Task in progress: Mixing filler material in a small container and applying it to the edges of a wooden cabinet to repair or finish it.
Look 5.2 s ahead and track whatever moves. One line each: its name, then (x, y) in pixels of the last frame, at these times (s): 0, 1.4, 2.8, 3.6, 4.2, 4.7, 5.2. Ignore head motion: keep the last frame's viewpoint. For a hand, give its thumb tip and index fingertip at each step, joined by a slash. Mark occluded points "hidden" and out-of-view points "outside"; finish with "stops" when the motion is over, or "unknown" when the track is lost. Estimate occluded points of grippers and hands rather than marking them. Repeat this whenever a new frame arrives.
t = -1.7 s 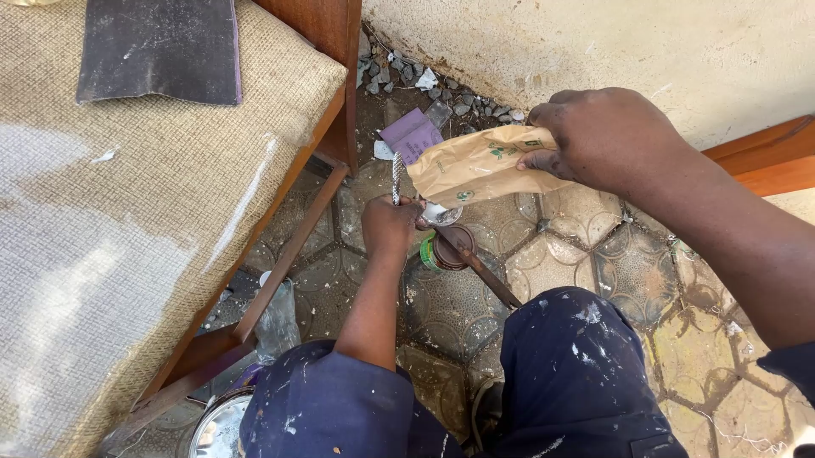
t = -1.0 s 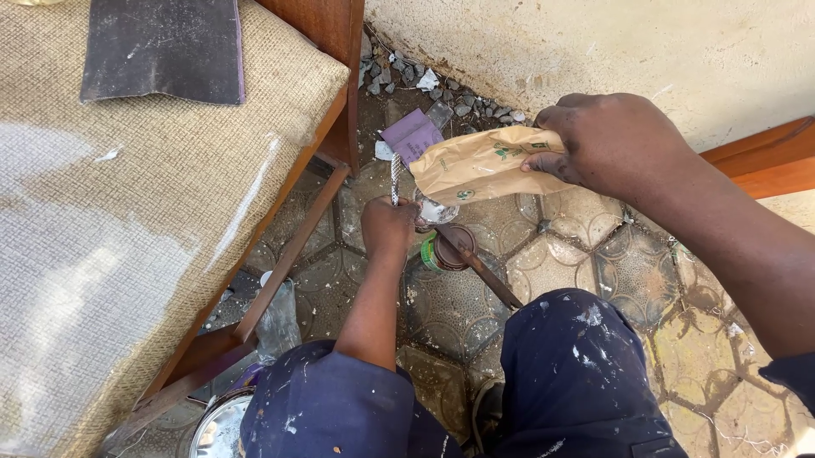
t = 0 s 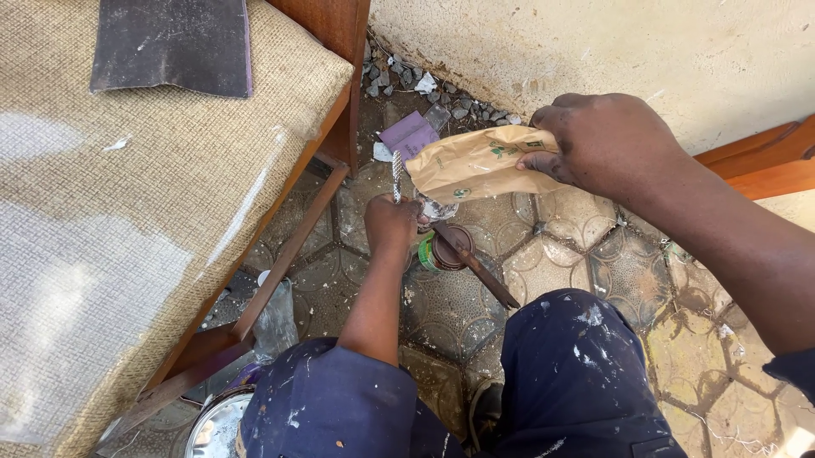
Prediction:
brown paper bag: (481, 165) (491, 181) (491, 208) (491, 208) (499, 198) (527, 196) (492, 183)
small clear plastic cup: (438, 209) (425, 201) (389, 230) stops
metal spoon with patterned handle: (396, 179) (386, 193) (348, 243) (380, 234) (438, 207) (475, 196) (400, 175)
left hand: (413, 209)/(416, 208) (408, 216)/(410, 217) (360, 250)/(365, 258) (388, 241)/(401, 248) (467, 223)/(447, 200) (489, 204)/(471, 180) (418, 167)/(431, 184)
right hand: (523, 163)/(537, 126) (528, 190)/(533, 187) (465, 268)/(476, 246) (471, 238)/(486, 239) (511, 194)/(517, 189) (527, 200)/(527, 195) (492, 216)/(498, 202)

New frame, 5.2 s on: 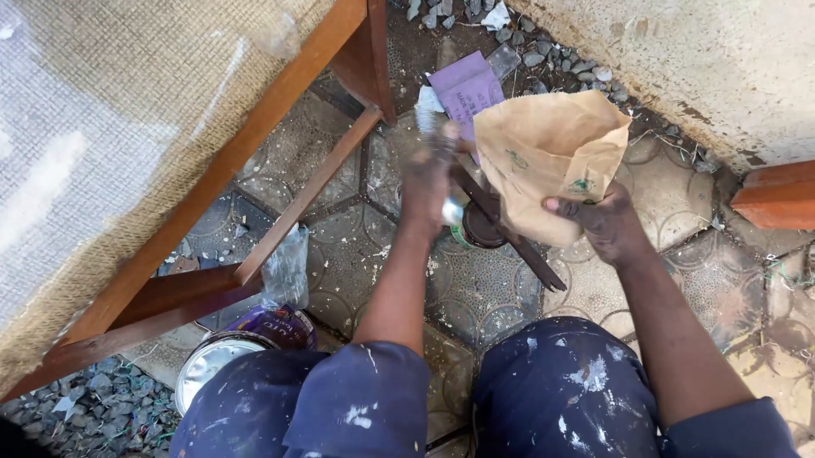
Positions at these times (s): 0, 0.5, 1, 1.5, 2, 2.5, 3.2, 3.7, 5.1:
brown paper bag: (550, 159) (505, 191) (481, 177) (478, 176) (472, 177) (472, 176) (480, 183) (477, 180) (498, 167)
small clear plastic cup: (423, 195) (427, 195) (431, 192) (437, 197) (439, 198) (442, 199) (439, 193) (440, 195) (428, 178)
metal spoon with patterned handle: (430, 134) (398, 197) (399, 201) (403, 203) (406, 202) (406, 200) (405, 194) (407, 194) (393, 181)
left hand: (453, 126)/(470, 149) (416, 208)/(415, 211) (414, 206)/(415, 208) (423, 204)/(423, 206) (425, 206)/(425, 207) (426, 205)/(426, 205) (424, 203)/(424, 205) (426, 201)/(428, 202) (419, 190)/(421, 196)
right hand: (541, 202)/(553, 184) (544, 187)/(567, 197) (517, 172)/(541, 170) (513, 170)/(535, 164) (499, 167)/(528, 160) (502, 163)/(528, 159) (516, 181)/(544, 178) (516, 171)/(539, 173) (532, 165)/(555, 174)

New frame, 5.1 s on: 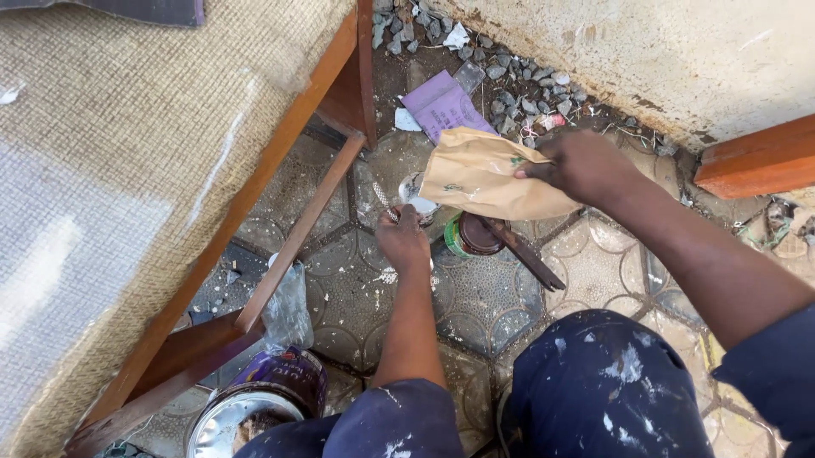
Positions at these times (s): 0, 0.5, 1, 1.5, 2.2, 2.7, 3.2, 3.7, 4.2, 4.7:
brown paper bag: (490, 176) (527, 158) (524, 180) stops
small clear plastic cup: (418, 196) (409, 207) (406, 306) (388, 360) (406, 314) stops
metal spoon with patterned handle: (385, 204) (384, 222) (387, 310) (338, 358) outside outside outside outside outside outside
purple paint can: (267, 391) (267, 391) (267, 391) (267, 391) (267, 391) (267, 391) (267, 391) (267, 391) (267, 391) (279, 418)
round metal lid with a small paper bundle: (243, 426) (243, 426) (243, 426) (243, 426) (243, 426) (249, 457) outside (412, 390) (399, 390) (399, 390)
left hand: (412, 209)/(414, 215) (408, 220)/(405, 223) (407, 311)/(405, 318) (353, 358)/(363, 372) outside outside outside outside outside outside
right hand: (522, 169)/(544, 175) (534, 171)/(528, 165) (560, 216)/(574, 192) (401, 365)/(411, 341) (331, 417)/(331, 411) (282, 422)/(299, 413) (331, 412)/(345, 401) (450, 368)/(453, 362) (311, 449)/(326, 411) (277, 455)/(315, 414)

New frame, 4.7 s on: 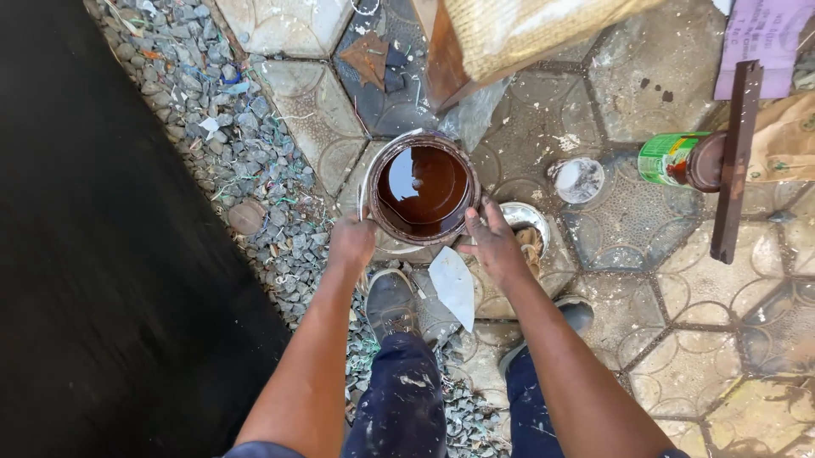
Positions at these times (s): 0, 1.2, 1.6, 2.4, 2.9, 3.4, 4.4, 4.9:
metal spoon with patterned handle: (360, 209) (745, 367) (736, 339) (767, 331) (764, 331) (770, 329) (793, 333) (802, 335)
purple paint can: (420, 188) (628, 300) (620, 273) (642, 256) (635, 255) (633, 253) (646, 253) (652, 251)
left hand: (370, 228)/(375, 227) (708, 390)/(717, 390) (718, 357)/(713, 327) (743, 330)/(743, 322) (736, 334)/(737, 316) (747, 329)/(738, 311) (762, 333)/(761, 308) (763, 341)/(768, 307)
right hand: (468, 208)/(486, 202) (685, 275)/(659, 275) (678, 304)/(659, 303) (709, 315)/(681, 323) (702, 317)/(671, 325) (707, 311)/(684, 331) (701, 328)/(703, 314) (711, 321)/(703, 324)

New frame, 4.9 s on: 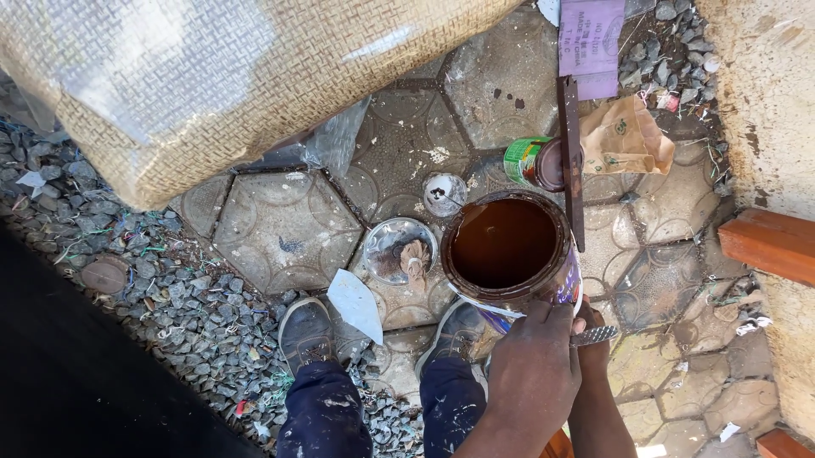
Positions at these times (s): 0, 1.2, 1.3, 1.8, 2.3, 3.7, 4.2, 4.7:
metal spoon with patterned handle: (593, 336) (602, 332) (601, 331) (596, 331) (602, 343) (305, 313) (376, 334) (266, 320)
purple paint can: (511, 254) (516, 252) (515, 253) (512, 255) (516, 258) (296, 258) (275, 249) (275, 249)
left hand: (568, 345)/(571, 313) (573, 340)/(579, 302) (579, 330)/(577, 306) (575, 331)/(575, 301) (576, 351)/(575, 324) (291, 308)/(293, 323) (371, 345)/(374, 333) (265, 327)/(282, 330)
right hand: (566, 309)/(562, 311) (573, 305)/(569, 307) (573, 306)/(568, 310) (578, 311)/(574, 312) (557, 310)/(554, 307) (394, 282)/(400, 266) (439, 255)/(442, 242) (435, 253)/(440, 251)

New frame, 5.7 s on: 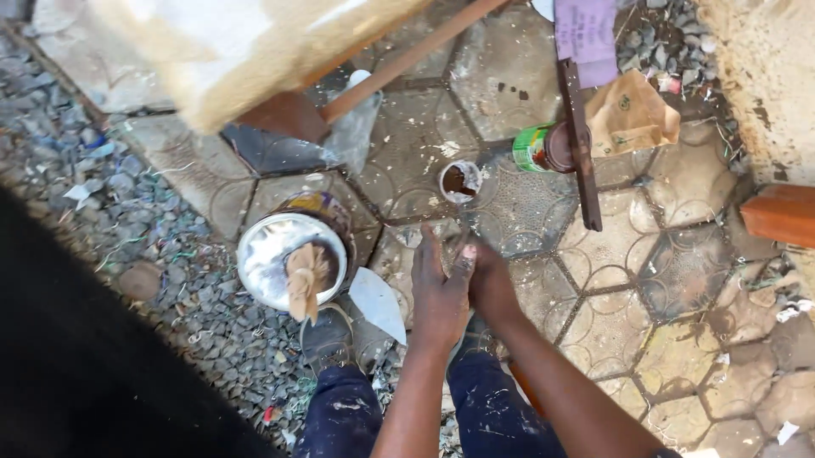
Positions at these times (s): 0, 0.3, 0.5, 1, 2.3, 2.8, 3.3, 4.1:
small clear plastic cup: (460, 181) (463, 187) (491, 209) hidden hidden hidden hidden hidden
metal spoon with patterned handle: (461, 239) (482, 167) (525, 190) hidden hidden hidden hidden hidden
left hand: (465, 252)/(423, 228) (446, 239)/(426, 239) (422, 269)/(426, 273) unknown
right hand: (454, 238)/(440, 247) (478, 187)/(481, 194) (515, 219)/(508, 231) unknown

